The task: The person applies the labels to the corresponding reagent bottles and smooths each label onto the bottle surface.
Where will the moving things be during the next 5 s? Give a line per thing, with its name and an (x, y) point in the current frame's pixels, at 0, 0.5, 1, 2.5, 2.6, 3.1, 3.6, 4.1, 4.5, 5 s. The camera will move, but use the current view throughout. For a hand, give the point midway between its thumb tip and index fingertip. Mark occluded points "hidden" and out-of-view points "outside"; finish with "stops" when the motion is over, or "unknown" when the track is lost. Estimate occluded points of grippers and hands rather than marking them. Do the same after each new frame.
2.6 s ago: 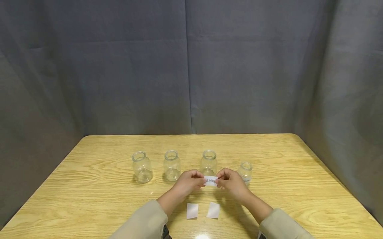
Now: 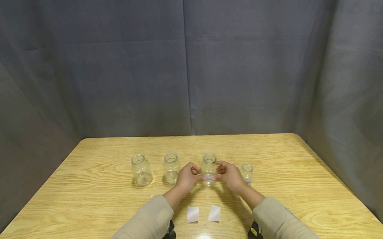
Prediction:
left hand: (204, 171) (204, 171) (204, 172) (209, 183) (212, 185) (226, 191) (239, 200) (247, 206) (252, 207) (257, 208)
right hand: (213, 167) (212, 169) (213, 170) (229, 181) (231, 182) (248, 189) (262, 198) (270, 210) (273, 218) (275, 221)

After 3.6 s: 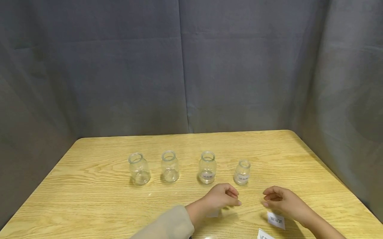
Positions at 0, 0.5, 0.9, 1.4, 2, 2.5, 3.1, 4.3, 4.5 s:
white printed label: (276, 220) (276, 220) (275, 220) (275, 221) (272, 217) (260, 200) (250, 190) (230, 183) (228, 183)
left hand: (237, 196) (245, 201) (250, 203) (255, 204) (256, 201) (253, 193) (244, 182) (226, 178) (223, 179)
right hand: (259, 194) (267, 205) (271, 212) (272, 216) (268, 208) (258, 193) (251, 184) (230, 175) (226, 175)

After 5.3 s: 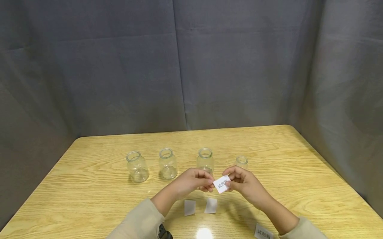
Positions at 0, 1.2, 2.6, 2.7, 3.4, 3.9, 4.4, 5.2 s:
white printed label: (222, 184) (218, 185) (216, 188) (215, 188) (207, 190) (200, 187) (194, 188) (178, 187)
blank white label backing paper: hidden hidden (213, 188) (212, 188) (199, 190) (187, 192) (175, 202) (165, 206)
left hand: (213, 178) (211, 180) (211, 181) (209, 181) (195, 181) (184, 184) (174, 193) (166, 190)
right hand: (222, 176) (219, 176) (215, 181) (214, 181) (207, 184) (203, 181) (195, 181) (182, 180)

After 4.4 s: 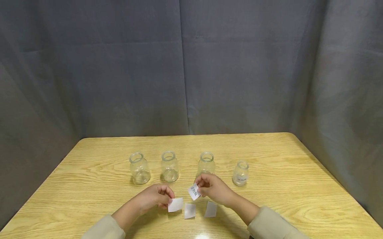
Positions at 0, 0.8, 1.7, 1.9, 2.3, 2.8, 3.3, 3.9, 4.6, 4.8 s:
white printed label: (194, 191) (179, 189) (172, 182) (172, 180) (170, 177) stops
blank white label backing paper: (175, 204) (165, 208) stops
left hand: (175, 196) (167, 192) (170, 179) (169, 177) (167, 173) (168, 173) (167, 172) (167, 172) (166, 168) (168, 167)
right hand: (196, 184) (183, 182) (177, 177) (178, 176) (177, 173) (177, 171) (176, 170) (177, 170) (176, 165) (176, 167)

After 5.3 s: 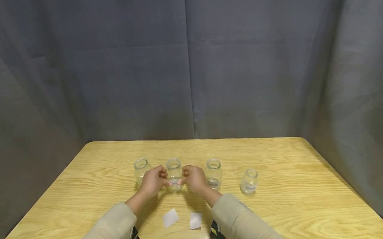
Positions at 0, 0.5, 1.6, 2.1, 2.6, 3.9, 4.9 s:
left hand: (172, 176) (172, 176) (170, 179) (183, 186) (201, 194) (233, 213) (240, 213)
right hand: (180, 173) (181, 173) (188, 181) (205, 188) (229, 198) outside (264, 233)

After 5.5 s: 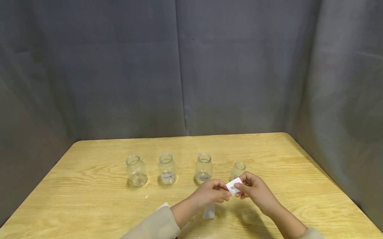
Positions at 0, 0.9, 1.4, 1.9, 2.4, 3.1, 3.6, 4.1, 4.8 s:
white printed label: (235, 186) (224, 179) (219, 184) (214, 180) (215, 188) (212, 192) (209, 194) (208, 189) (204, 181)
left hand: (229, 188) (219, 183) (214, 175) (208, 176) (207, 183) (206, 188) (203, 189) (203, 184) (199, 179)
right hand: (234, 180) (224, 177) (218, 177) (214, 175) (213, 180) (210, 184) (208, 185) (206, 182) (209, 178)

